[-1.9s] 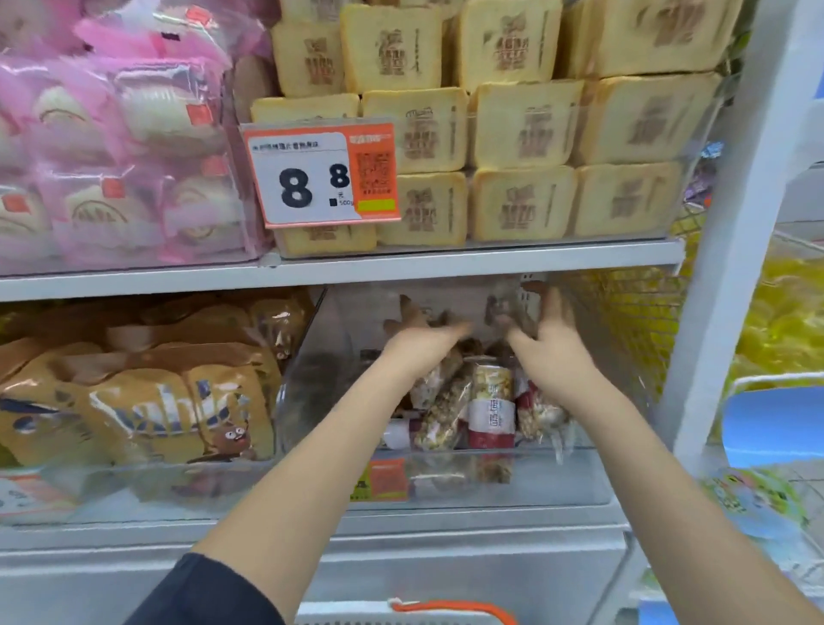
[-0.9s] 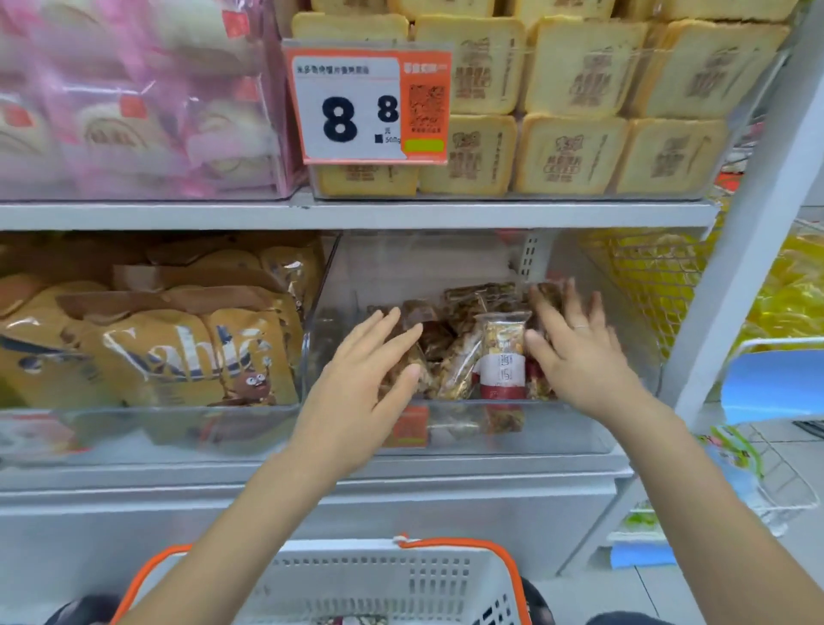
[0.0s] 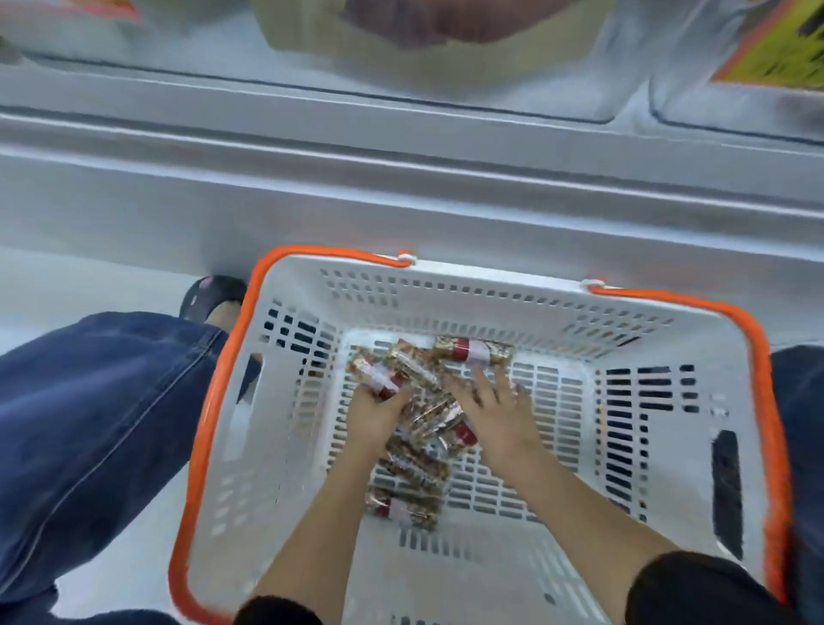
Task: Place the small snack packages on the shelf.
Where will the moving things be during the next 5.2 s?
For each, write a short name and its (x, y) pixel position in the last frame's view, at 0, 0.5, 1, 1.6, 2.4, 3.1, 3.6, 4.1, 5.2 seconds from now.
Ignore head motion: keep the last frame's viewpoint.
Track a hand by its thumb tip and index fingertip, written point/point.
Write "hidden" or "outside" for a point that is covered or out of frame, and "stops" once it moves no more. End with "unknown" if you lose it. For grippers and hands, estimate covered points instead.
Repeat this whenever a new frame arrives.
bunch of red-labelled nut bars: (397, 371) (407, 367) (399, 358) (456, 362) hidden hidden hidden hidden hidden
bunch of red-labelled nut bars: (444, 424) (472, 445) (512, 463) (623, 393) hidden hidden hidden hidden hidden
red-labelled nut bar: (472, 350) (472, 350) (472, 350) (472, 350) (472, 350) (472, 350) (467, 383) (468, 426) outside
left hand: (410, 391)/(396, 398) (439, 353)/(351, 366) (457, 375)/(370, 354) (525, 418)/(396, 313) unknown
right hand: (494, 435)/(449, 368) (490, 474)/(501, 428) (504, 489)/(533, 472) (577, 382)/(607, 392) unknown

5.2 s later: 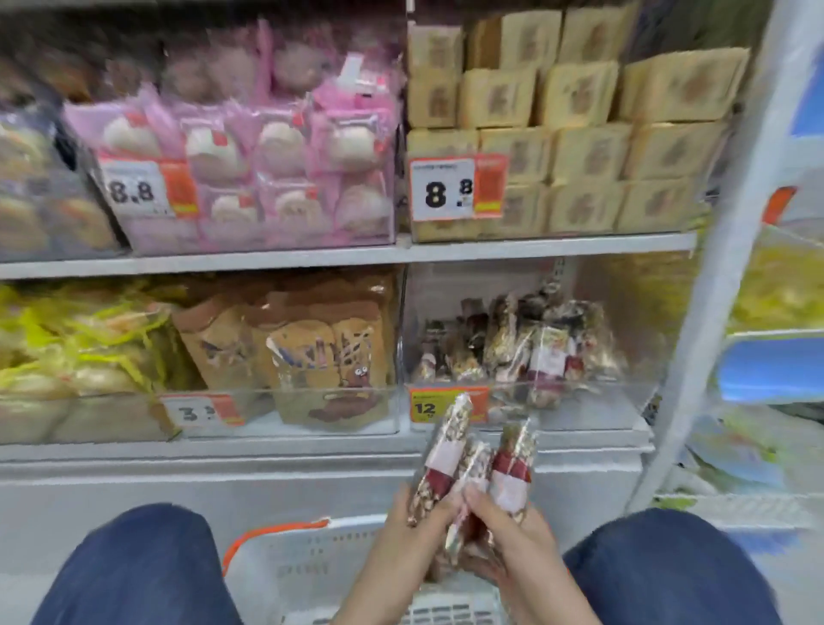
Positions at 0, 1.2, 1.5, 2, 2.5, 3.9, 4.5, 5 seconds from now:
pile of wrapped nut bars: (534, 345) (541, 333) (541, 328) (541, 334) (542, 331) (551, 334) (557, 328) (563, 324)
red-labelled nut bar: hidden hidden hidden (461, 375) (461, 375) (481, 379) (484, 369) (475, 369)
left hand: (469, 487)/(448, 479) (499, 333)/(497, 303) (482, 357)/(514, 338) (475, 320)/(466, 319) (454, 331)/(450, 323) (475, 358)/(475, 329) (483, 340)/(476, 331) (485, 350)/(476, 355)
right hand: (449, 497)/(455, 487) (527, 319)/(551, 281) (502, 335)/(526, 291) (518, 345)/(533, 303) (523, 342)/(536, 304) (528, 314)/(551, 283) (529, 331)/(515, 299) (500, 373)/(465, 340)

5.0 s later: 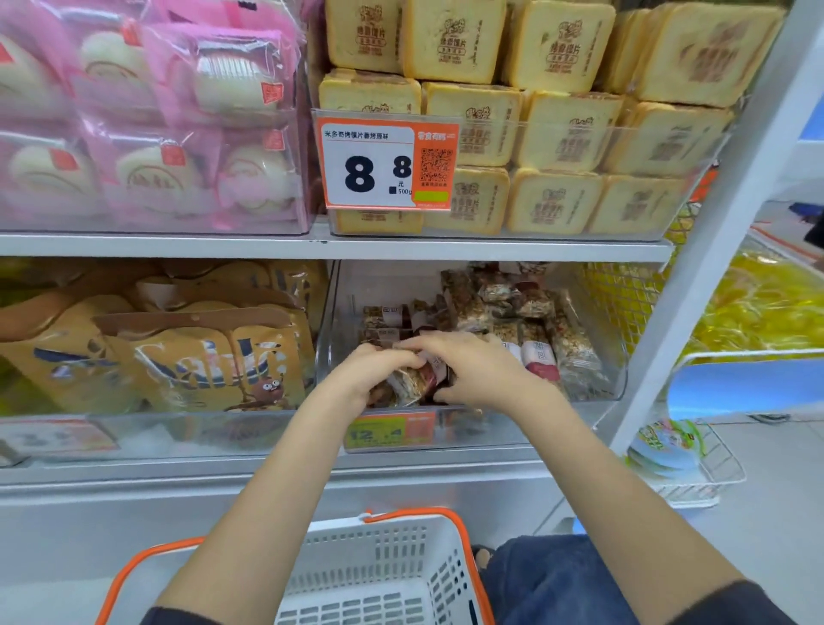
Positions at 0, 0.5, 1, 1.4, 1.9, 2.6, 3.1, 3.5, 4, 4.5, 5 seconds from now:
red-labelled nut bar: (412, 380) (412, 363) (404, 385) (419, 387) (408, 385) stops
red-labelled nut bar: hidden hidden hidden (421, 304) (408, 297) (408, 286) (502, 350) (522, 323) stops
left hand: (425, 358)/(415, 361) (424, 369)/(391, 339) (494, 352)/(496, 358) (418, 386)/(396, 368) (434, 328)/(391, 288) (412, 313)/(370, 281) (527, 380)/(468, 317) (486, 379)/(503, 346) (403, 372)/(394, 344) (365, 352)/(385, 307) (396, 340)/(394, 304)
right hand: (441, 385)/(403, 345) (542, 384)/(525, 326) (513, 346)/(495, 338) (453, 375)/(446, 339) (466, 349)/(474, 334) (468, 342)/(479, 315) (487, 331)/(474, 324) (464, 341)/(461, 329) (479, 346)/(473, 328) stops

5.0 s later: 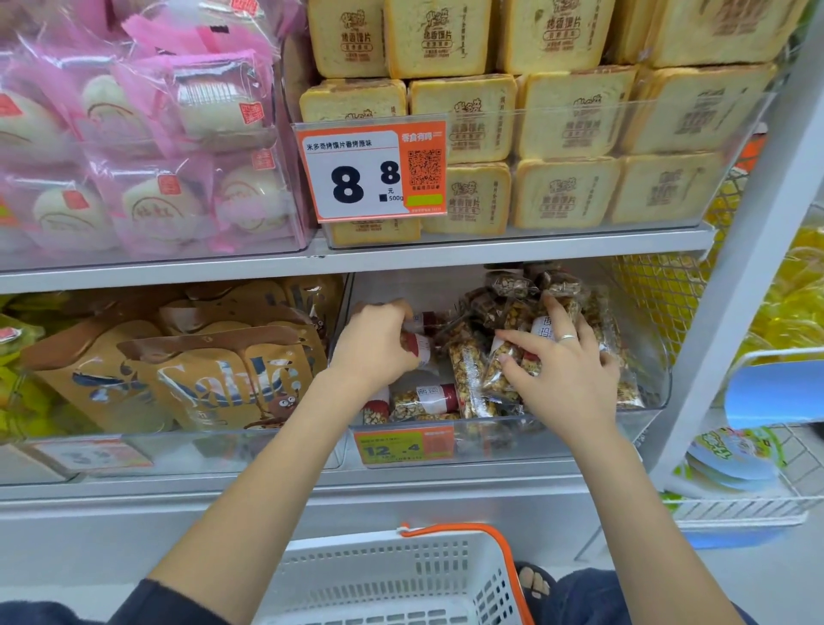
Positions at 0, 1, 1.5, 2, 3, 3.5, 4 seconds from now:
red-labelled nut bar: (415, 348) (430, 333) (413, 331) (408, 354) (416, 356) stops
red-labelled nut bar: (377, 407) (377, 407) (377, 407) (377, 407) (379, 402) (384, 395) (451, 318)
left hand: (412, 351)/(409, 314) (418, 353)/(410, 335) (377, 341)/(388, 312) (382, 369)/(386, 338) (369, 404)/(398, 377) (365, 401)/(384, 364) (431, 313)/(416, 291)

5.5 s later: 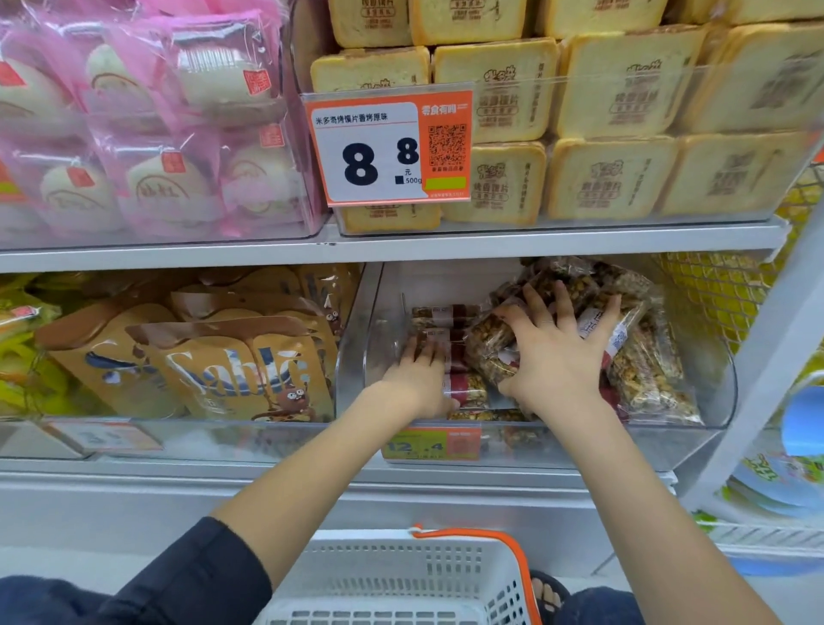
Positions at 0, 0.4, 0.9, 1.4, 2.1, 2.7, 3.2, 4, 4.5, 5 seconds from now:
red-labelled nut bar: (461, 389) (465, 390) (467, 396) (457, 387) (461, 366) (443, 394) (460, 390) (443, 394) stops
red-labelled nut bar: hidden hidden hidden hidden hidden hidden hidden (498, 381) (494, 388) (449, 307)
left hand: (459, 403)/(439, 340) (471, 402)/(464, 344) (439, 402)/(448, 413) (461, 413)/(470, 397) (441, 374)/(425, 345) (420, 383)/(456, 368) (428, 401)/(444, 409) (469, 358)/(457, 330) (497, 397)/(465, 342) (411, 286)/(415, 281)
right hand: (500, 364)/(500, 303) (500, 368)/(499, 306) (501, 364)/(497, 302) (500, 369)/(496, 304) (500, 368)/(498, 302) (500, 368)/(499, 302) (502, 363)/(499, 301) (516, 351)/(508, 314) (523, 365)/(511, 315) (530, 366)/(516, 317)

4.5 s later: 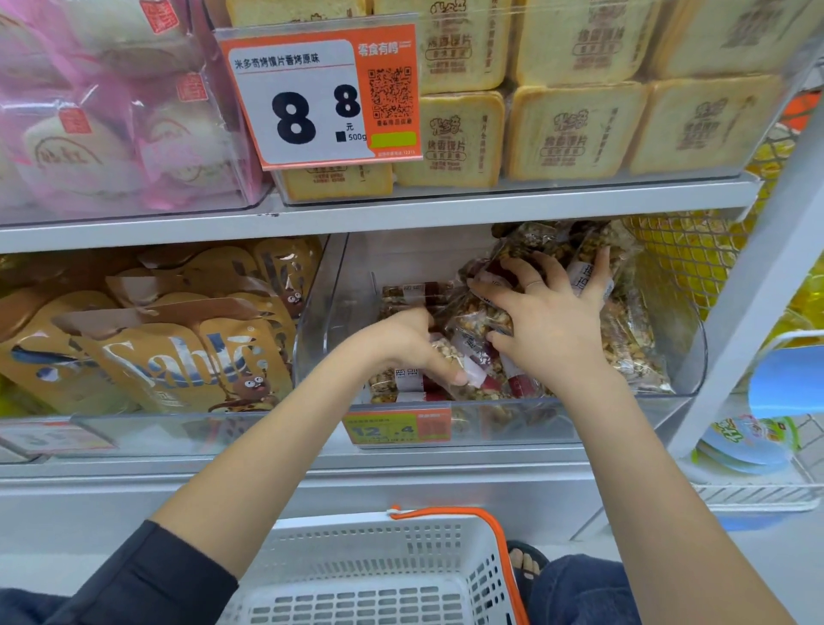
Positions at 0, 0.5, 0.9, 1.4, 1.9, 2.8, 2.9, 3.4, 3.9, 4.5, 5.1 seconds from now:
pile of wrapped nut bars: (560, 309) (567, 315) (565, 314) (561, 315) (569, 316) (567, 316) (565, 317) (566, 316) (581, 317) (567, 317) (568, 319)
red-labelled nut bar: (463, 366) (414, 284) (417, 280) (415, 283) (417, 279) (426, 266) stops
red-labelled nut bar: hidden (474, 349) (474, 349) (474, 349) (474, 344) (417, 307) (416, 305) (423, 303) hidden hidden hidden
red-labelled nut bar: hidden hidden hidden hidden hidden hidden hidden (495, 304) (497, 291) (432, 297) (434, 298)
left hand: (468, 375)/(436, 320) (376, 264)/(381, 258) (391, 296)/(401, 269) (392, 280)/(401, 276) (428, 325)/(456, 300) (392, 324)/(374, 298) (389, 315)/(376, 293) (388, 299)/(393, 302) (490, 310)/(485, 305) (389, 306)/(413, 286) (396, 318)/(419, 298)
right hand: (494, 341)/(481, 290) (502, 342)/(486, 292) (504, 343)/(488, 294) (511, 345)/(488, 294) (522, 312)/(509, 274) (526, 314)/(517, 288) (526, 314)/(517, 288) (525, 312)/(518, 286) (529, 312)/(536, 250) (531, 307)/(527, 263) (519, 318)/(530, 284)

